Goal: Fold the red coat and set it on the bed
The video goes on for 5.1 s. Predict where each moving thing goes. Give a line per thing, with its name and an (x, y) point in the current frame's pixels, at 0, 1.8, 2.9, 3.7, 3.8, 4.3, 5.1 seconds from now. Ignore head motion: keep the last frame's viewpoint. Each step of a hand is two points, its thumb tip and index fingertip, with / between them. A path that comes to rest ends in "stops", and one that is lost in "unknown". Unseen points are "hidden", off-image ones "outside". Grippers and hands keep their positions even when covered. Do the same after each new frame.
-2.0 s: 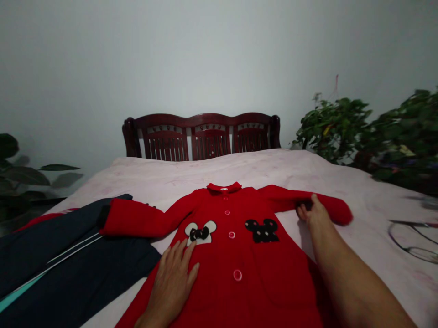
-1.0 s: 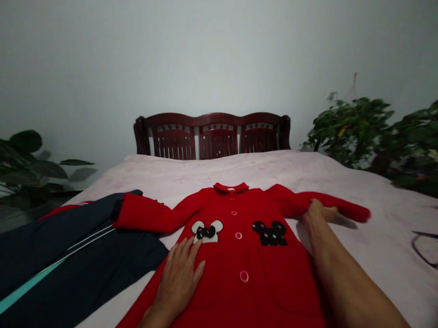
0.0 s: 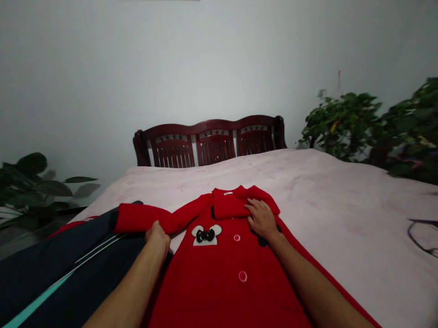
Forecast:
red coat: (236, 255) outside outside (240, 262) (241, 262) (265, 178) (310, 240)
left hand: (158, 217)/(159, 213) outside/(167, 297) outside/(165, 281) (194, 234)/(184, 228) (195, 231)/(190, 232) (222, 209)/(216, 185) (233, 281)/(242, 249)
right hand: (248, 216)/(244, 205) outside/(327, 311) outside (273, 228)/(285, 212) (273, 228)/(279, 220) (319, 185)/(336, 162) (273, 261)/(271, 228)

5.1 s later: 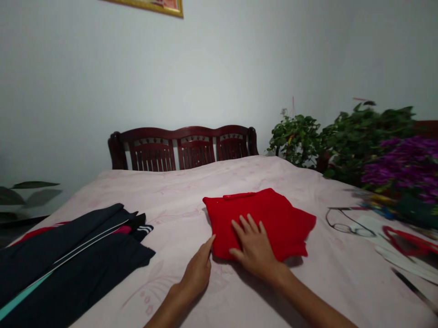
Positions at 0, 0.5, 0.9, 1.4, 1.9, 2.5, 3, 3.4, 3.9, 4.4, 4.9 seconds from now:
red coat: (259, 221) (258, 211) (262, 205) (262, 211) stops
left hand: (207, 261)/(215, 236) (174, 309)/(188, 289) outside/(182, 303) outside/(177, 320) outside/(114, 317) outside/(105, 321) outside/(106, 321) stops
right hand: (237, 241)/(236, 217) (256, 224)/(243, 213) (259, 219)/(249, 208) (250, 243)/(251, 224) (242, 264)/(243, 248) (238, 270)/(236, 255) stops

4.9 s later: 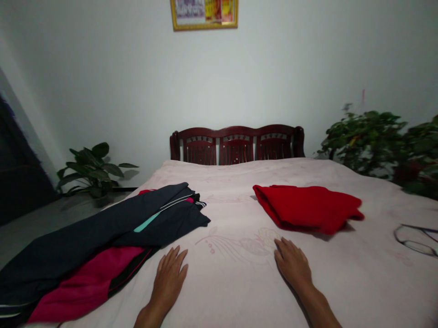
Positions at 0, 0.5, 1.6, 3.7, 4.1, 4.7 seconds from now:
navy track pants with teal stripe: (120, 227) (120, 227) (120, 227) (120, 227) (119, 230) (221, 262)
right hand: (279, 250)/(276, 240) (279, 251)/(277, 241) (279, 250)/(277, 241) (279, 250)/(276, 241) (279, 251)/(277, 241) (267, 238)/(261, 231)

